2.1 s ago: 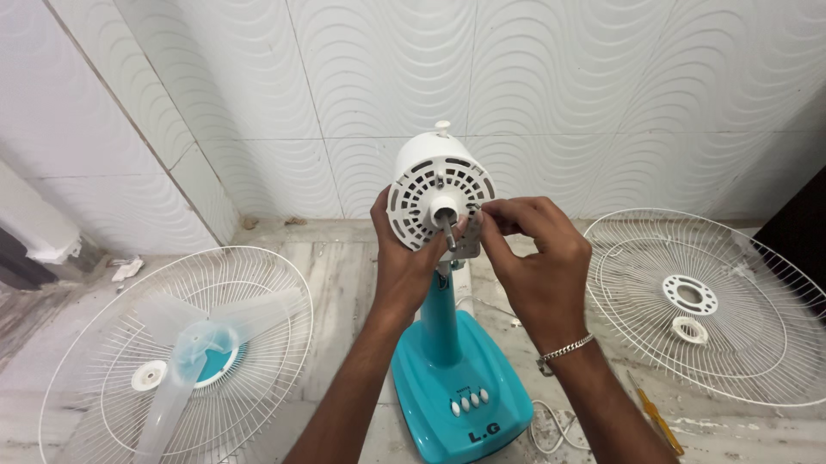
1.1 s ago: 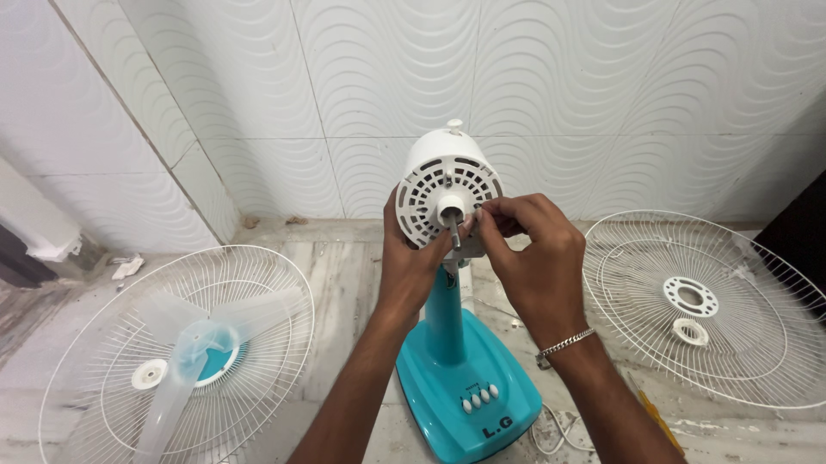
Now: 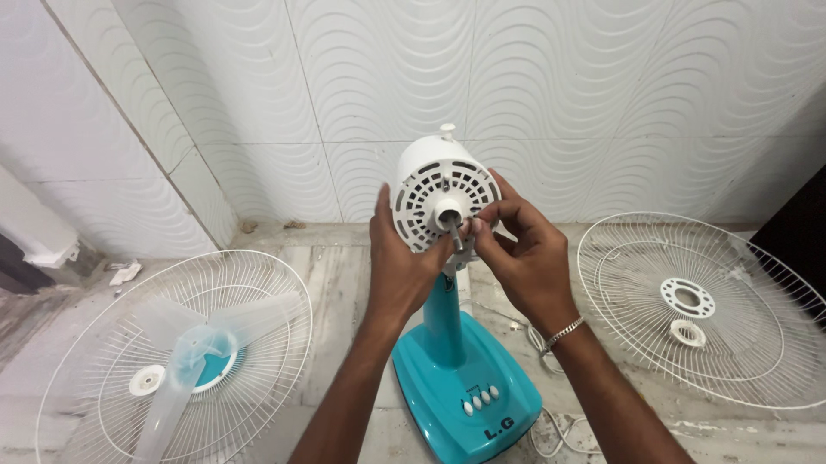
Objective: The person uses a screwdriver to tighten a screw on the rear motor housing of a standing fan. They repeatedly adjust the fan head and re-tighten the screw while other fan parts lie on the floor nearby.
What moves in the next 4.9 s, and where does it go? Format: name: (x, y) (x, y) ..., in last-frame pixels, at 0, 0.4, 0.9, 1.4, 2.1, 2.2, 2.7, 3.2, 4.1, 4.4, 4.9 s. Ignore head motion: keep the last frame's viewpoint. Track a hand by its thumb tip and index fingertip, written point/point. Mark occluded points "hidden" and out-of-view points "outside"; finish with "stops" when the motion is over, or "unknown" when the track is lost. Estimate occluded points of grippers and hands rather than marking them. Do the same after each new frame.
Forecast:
small metal screw: (471, 219) (470, 213) (476, 210) (480, 204) (481, 207) (482, 205) (486, 205) (486, 204) (476, 207) (474, 205) hidden
left hand: (464, 228)/(383, 183) (459, 229)/(373, 148) (462, 226)/(452, 203) (453, 220)/(449, 207) (456, 223)/(461, 192) (456, 224)/(461, 191) (459, 222)/(464, 189) (458, 225)/(465, 192) (457, 230)/(467, 194) stops
right hand: (477, 226)/(479, 218) (477, 220)/(481, 211) (481, 219)/(485, 209) (480, 213)/(492, 199) (479, 217)/(491, 206) (481, 217)/(491, 206) (483, 216)/(495, 206) (484, 215)/(496, 206) (479, 218)/(485, 212) (479, 211)/(487, 208) (472, 209)/(488, 211)

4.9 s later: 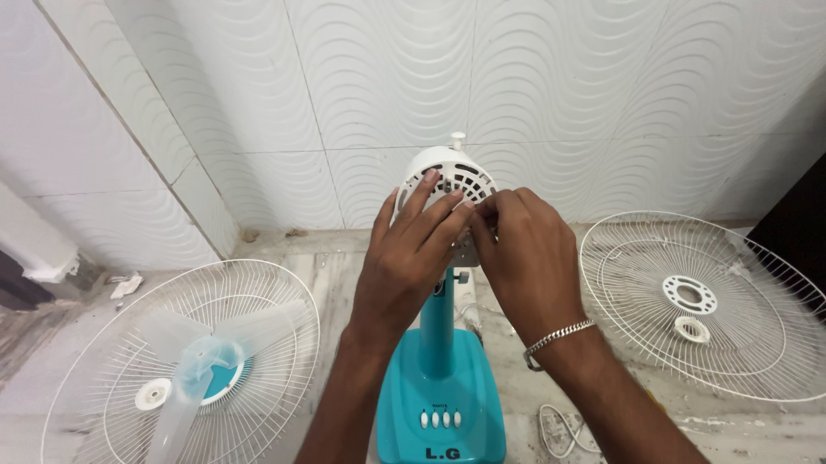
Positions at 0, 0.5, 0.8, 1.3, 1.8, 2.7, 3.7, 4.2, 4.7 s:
teal table fan with white motor housing: (438, 309) (436, 310) (436, 309) (434, 310) (435, 309) (440, 307) (456, 308) (450, 312) (447, 317)
yellow screwdriver: (668, 409) (668, 409) (668, 409) (668, 409) (668, 409) hidden (646, 397) (642, 375) (636, 260)
left hand: (460, 240)/(470, 205) (460, 241)/(470, 204) (459, 242)/(469, 205) (461, 238)/(467, 205) (457, 239)/(466, 205) (457, 232)/(448, 191) (462, 236)/(425, 188) (464, 238)/(409, 174) (465, 234)/(412, 173)
right hand: (473, 216)/(489, 217) (475, 225)/(485, 222) (474, 221)/(481, 217) (472, 228)/(481, 222) (484, 230)/(483, 215) (503, 272)/(503, 238) (652, 407)/(659, 403) (640, 386)/(648, 382) (635, 267)/(638, 252)

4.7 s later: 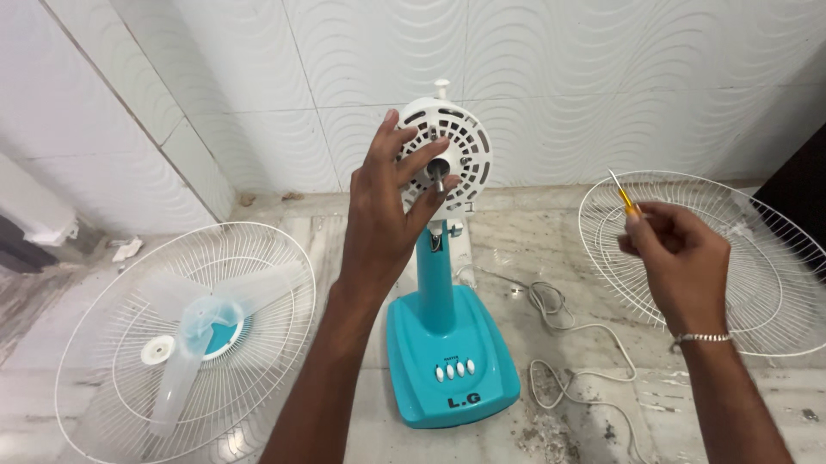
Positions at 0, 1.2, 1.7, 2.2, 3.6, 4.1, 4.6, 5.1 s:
teal table fan with white motor housing: (435, 264) (433, 276) (417, 271) (420, 274) (416, 273) stops
yellow screwdriver: (631, 209) (531, 219) (499, 202) (517, 191) (478, 195) (464, 179) (482, 184) (474, 193)
small metal screw: (466, 162) (468, 174) (465, 168) (457, 163) (452, 162) (451, 158) (450, 163) (447, 164)
left hand: (454, 180)/(399, 115) (450, 178)/(414, 131) (450, 183)/(399, 121) (437, 176)/(386, 118) (437, 177)/(387, 120) (435, 175)/(399, 134) (435, 176)/(397, 130) (432, 177)/(381, 122)
right hand: (631, 218)/(636, 204) (509, 212)/(522, 190) (494, 208)/(506, 182) (509, 197)/(526, 173) (472, 200)/(490, 177) (461, 177)/(503, 199) (475, 174)/(496, 212) (485, 204)/(485, 175)

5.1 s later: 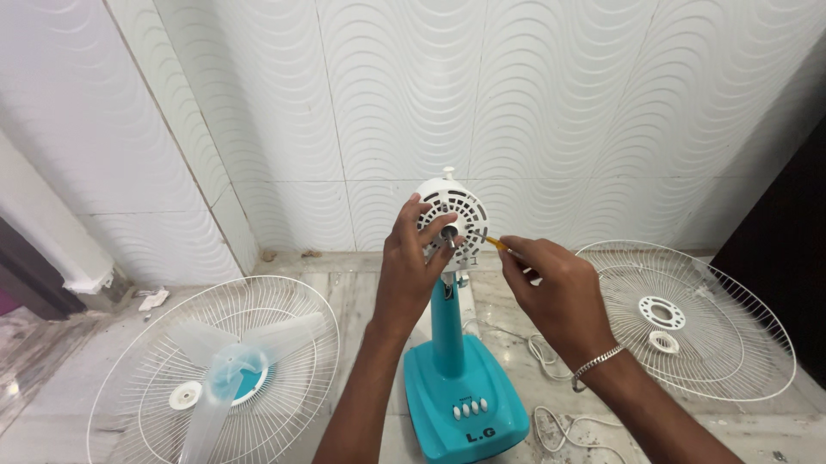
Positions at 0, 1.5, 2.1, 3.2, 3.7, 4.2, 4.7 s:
yellow screwdriver: (506, 250) (494, 245) (512, 244) (506, 253) (500, 249) (483, 238) (493, 243)
right hand: (504, 260)/(504, 239) (485, 252)/(496, 247) (495, 237)/(495, 249) (496, 260)/(498, 237) (498, 261)/(495, 240) (497, 257)/(491, 237) (479, 236)/(497, 251)

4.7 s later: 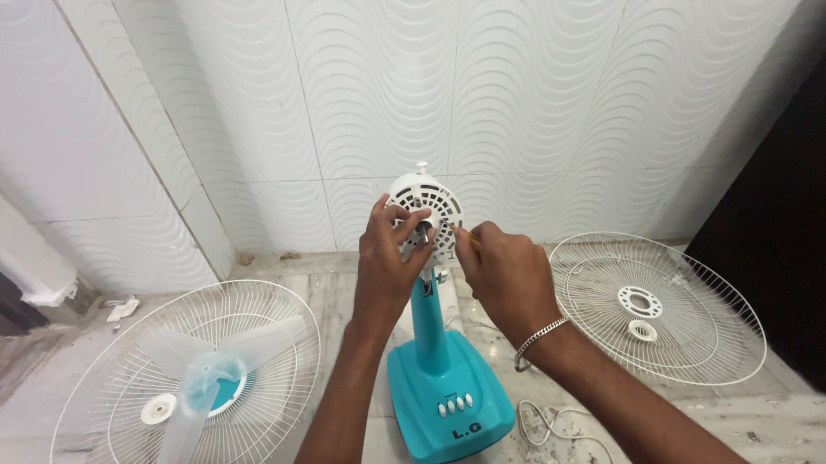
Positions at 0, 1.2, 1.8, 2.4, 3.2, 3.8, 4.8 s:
right hand: (455, 232)/(474, 247) (472, 251)/(469, 231) (445, 247)/(466, 253) (482, 256)/(483, 235) (464, 251)/(470, 236) (468, 233)/(471, 244) (475, 252)/(476, 231)

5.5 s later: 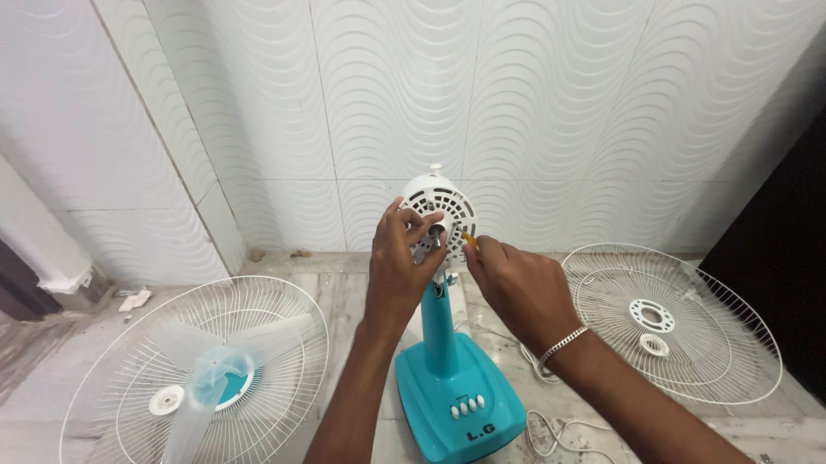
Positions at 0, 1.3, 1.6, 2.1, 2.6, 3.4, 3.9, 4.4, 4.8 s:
yellow screwdriver: (474, 245) (498, 248) (482, 244) (476, 240) (512, 252) (484, 240) (472, 241) (469, 242) (494, 253)
right hand: (466, 252)/(484, 257) (488, 254)/(493, 236) (478, 258)/(485, 243) (465, 241)/(484, 256) (502, 239)/(495, 249) (491, 263)/(484, 240) (484, 267)/(479, 247) (460, 241)/(480, 262) (480, 252)/(485, 248)

